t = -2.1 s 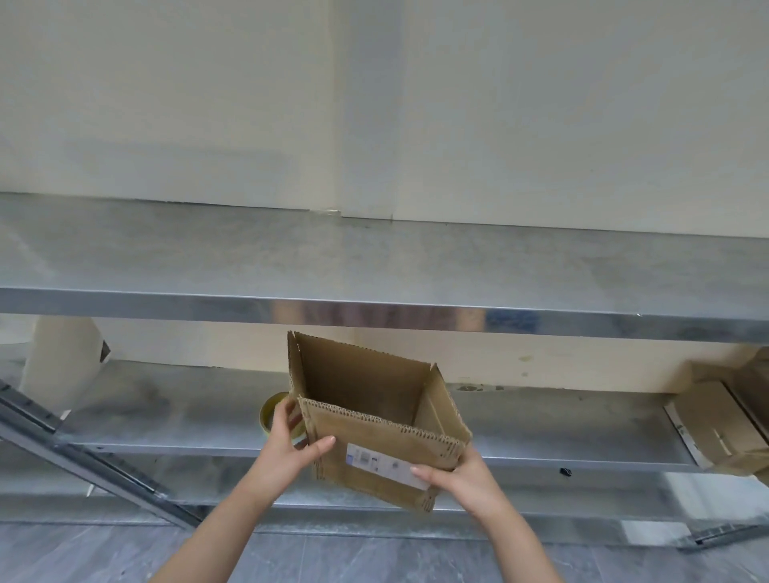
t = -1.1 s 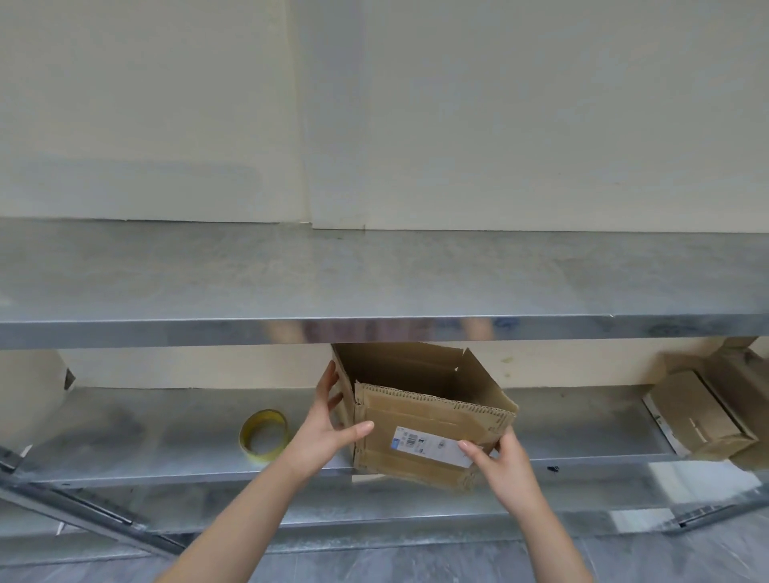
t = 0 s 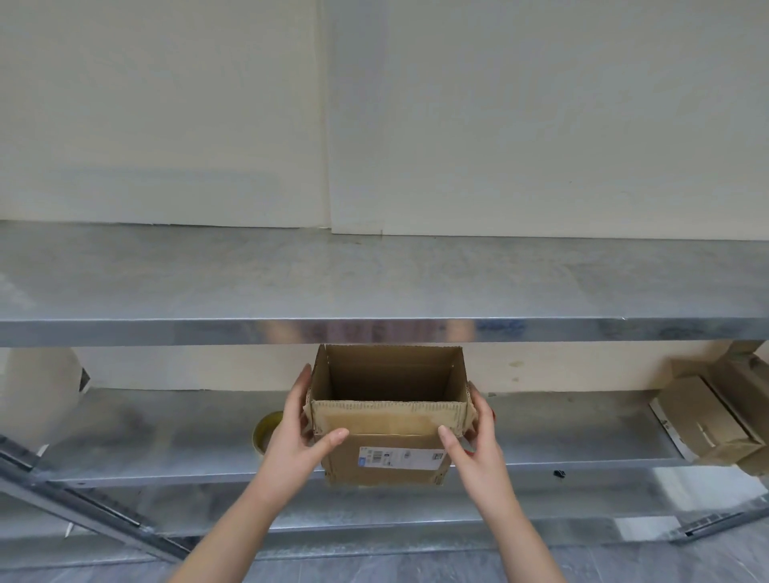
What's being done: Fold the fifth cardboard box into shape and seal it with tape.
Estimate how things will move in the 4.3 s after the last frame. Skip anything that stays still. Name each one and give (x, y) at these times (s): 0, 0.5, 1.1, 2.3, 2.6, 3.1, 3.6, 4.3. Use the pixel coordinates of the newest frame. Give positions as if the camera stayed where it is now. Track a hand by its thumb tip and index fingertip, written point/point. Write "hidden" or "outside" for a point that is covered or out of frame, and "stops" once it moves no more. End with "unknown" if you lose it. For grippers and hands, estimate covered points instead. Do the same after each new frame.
brown cardboard box with white label: (388, 415) (387, 414) (391, 419) (393, 447) (391, 426) stops
left hand: (350, 432)/(313, 367) (313, 390)/(317, 376) (347, 468)/(357, 404) (356, 445)/(347, 404) (361, 422)/(347, 382) (365, 419)/(362, 378) (266, 464)/(254, 446) (242, 493)/(244, 470)
right hand: (436, 428)/(465, 384) (457, 407)/(459, 379) (451, 434)/(438, 399) (444, 437)/(446, 406) (431, 415)/(440, 383) (430, 413)/(436, 379) (299, 512)/(289, 471) (299, 460)/(312, 424)

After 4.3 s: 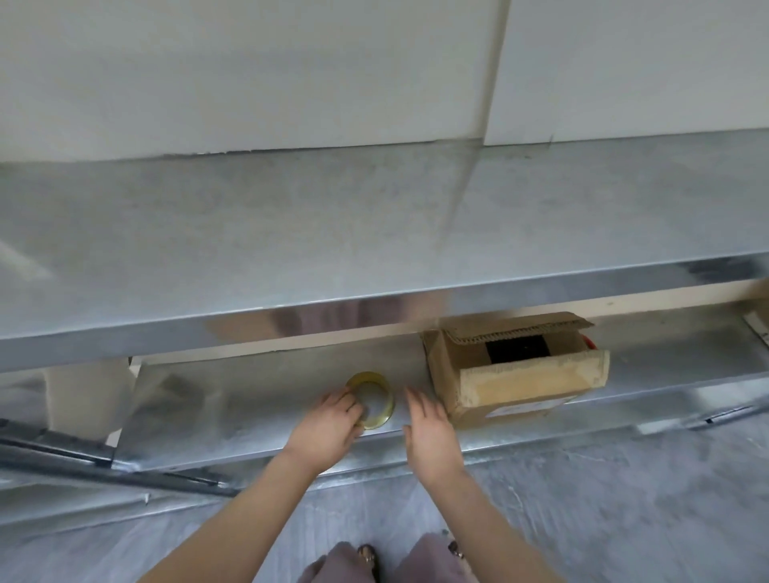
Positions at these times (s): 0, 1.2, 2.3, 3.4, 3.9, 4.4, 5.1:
brown cardboard box with white label: (514, 369) (514, 369) (514, 369) (514, 369) (514, 369) (516, 376) (498, 371)
yellowish roll of clear tape: (369, 400) (399, 453) (481, 445) (502, 355) (518, 355) (512, 350) (518, 339)
left hand: (352, 457)/(351, 435) (370, 479)/(371, 491) (494, 494)/(492, 491) (555, 360)/(530, 324) (571, 362)/(549, 333) (546, 347)/(519, 337) (556, 332)/(532, 315)
right hand: (406, 417)/(410, 378) (427, 471)/(435, 405) (528, 447)/(528, 447) (625, 347)/(635, 356) (625, 342)/(632, 350) (621, 336)/(630, 340) (565, 340)/(565, 350)

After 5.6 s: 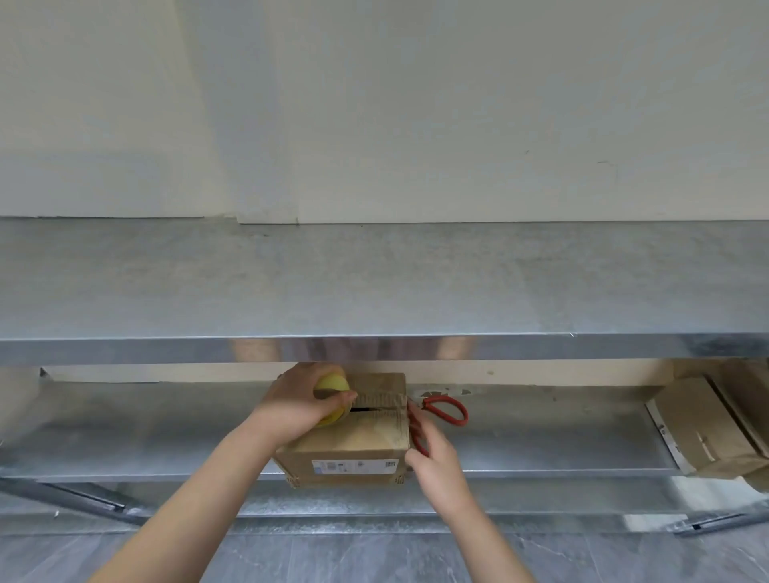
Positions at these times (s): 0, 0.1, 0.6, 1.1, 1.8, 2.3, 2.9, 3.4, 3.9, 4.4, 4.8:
yellowish roll of clear tape: (330, 397) (331, 396) (325, 403) (289, 391) (258, 401) (243, 403) (235, 409) (246, 412) (236, 412) (234, 422) (233, 423)
left hand: (356, 391)/(346, 372) (355, 393)/(342, 372) (329, 405)/(331, 380) (310, 401)/(304, 375) (276, 410)/(271, 390) (262, 413)/(254, 388) (254, 415)/(259, 391) (261, 416)/(266, 396) (246, 420)/(255, 398) (244, 425)/(252, 399) (246, 429)/(249, 403)
right hand: (398, 452)/(401, 404) (380, 439)/(398, 400) (379, 428)/(406, 387) (379, 431)/(402, 388) (377, 434)/(400, 390) (375, 432)/(397, 388) (371, 434)/(394, 388) (368, 431)/(391, 388) (369, 432)/(392, 389) (373, 447)/(419, 392) (432, 439)/(439, 416)

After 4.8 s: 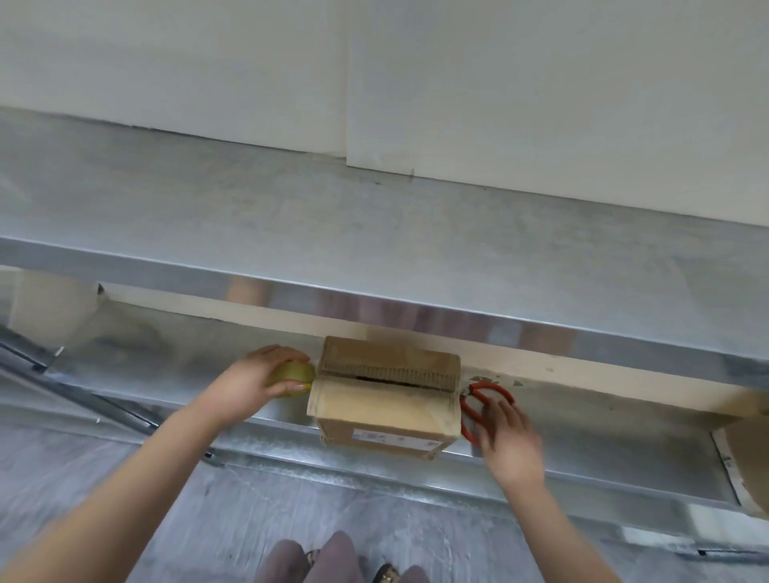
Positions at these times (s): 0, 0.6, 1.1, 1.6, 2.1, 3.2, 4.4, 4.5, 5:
yellowish roll of clear tape: (291, 376) (290, 382) (286, 391) (281, 378) (278, 379) (282, 382) (253, 374) (256, 375) (247, 388)
red-handled scissors: (479, 403) (511, 443) (312, 483) (278, 447) (285, 435) (311, 425) (348, 424) (366, 425) (512, 432)
left hand: (304, 385)/(307, 359) (305, 386)/(310, 362) (294, 401)/(307, 369) (287, 387)/(301, 360) (288, 387)/(300, 361) (291, 387)/(298, 366) (264, 379)/(269, 357) (266, 380)/(270, 357) (261, 390)/(259, 366)
right hand: (480, 425)/(489, 404) (511, 466)/(529, 463) (289, 519)/(316, 517) (254, 453)/(287, 478) (278, 440)/(287, 464) (287, 454)/(323, 434) (324, 440)/(357, 408) (343, 439)/(379, 408) (500, 438)/(529, 425)

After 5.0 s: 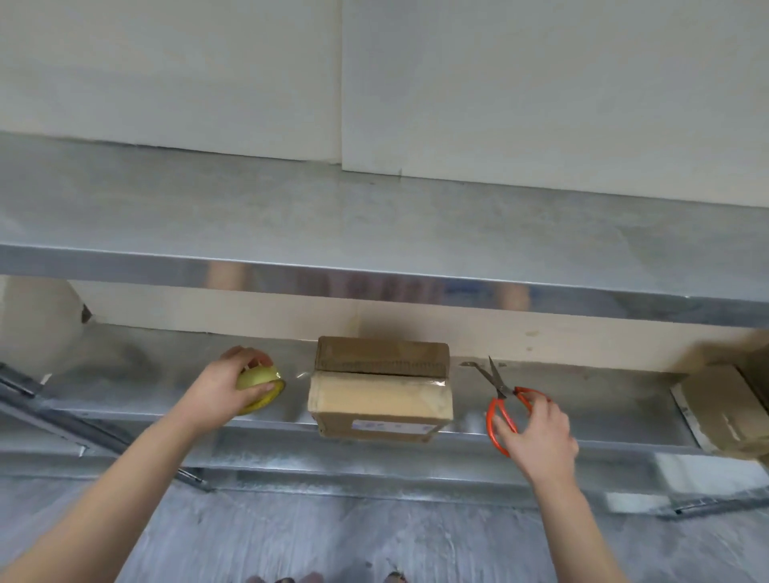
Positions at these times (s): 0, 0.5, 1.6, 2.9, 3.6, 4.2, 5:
yellowish roll of clear tape: (258, 387) (270, 397) (205, 388) (222, 382) (231, 386) stops
red-handled scissors: (505, 403) (478, 399) (485, 403) stops
left hand: (272, 387)/(268, 365) (286, 396)/(280, 374) (208, 400)/(216, 377) (219, 394)/(236, 368) (216, 407)/(236, 391) (209, 412)/(225, 377) (338, 404)/(324, 360)
right hand: (495, 408)/(519, 395) (478, 406)/(493, 389) (214, 387)/(226, 391) (256, 385)/(248, 390) (285, 402)/(288, 404) (222, 413)/(245, 386) (428, 409)/(442, 372)

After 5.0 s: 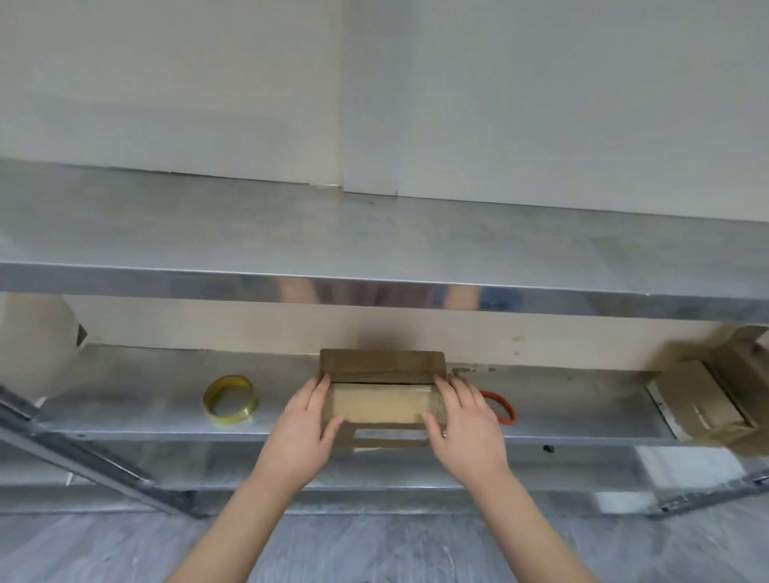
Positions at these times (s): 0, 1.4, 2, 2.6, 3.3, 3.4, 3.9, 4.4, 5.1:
brown cardboard box with white label: (382, 398) (363, 423) (359, 388) (347, 390) (361, 382) stops
yellowish roll of clear tape: (229, 400) (229, 400) (229, 400) (229, 400) (229, 400) (229, 400) (229, 400) (234, 402) (215, 420)
left hand: (341, 408)/(326, 367) (315, 462)/(315, 380) (344, 460)/(326, 393) (332, 448)/(321, 399) (314, 428)/(313, 377) (279, 432)/(279, 389) (189, 443)/(198, 407) (201, 453)/(206, 432) (198, 436)/(216, 419)
right hand: (425, 409)/(437, 375) (337, 468)/(399, 414) (378, 424)/(399, 377) (334, 455)/(375, 386) (344, 438)/(351, 385) (301, 447)/(303, 392) (245, 429)/(256, 398) (261, 418)/(264, 414) (262, 435)/(265, 431)

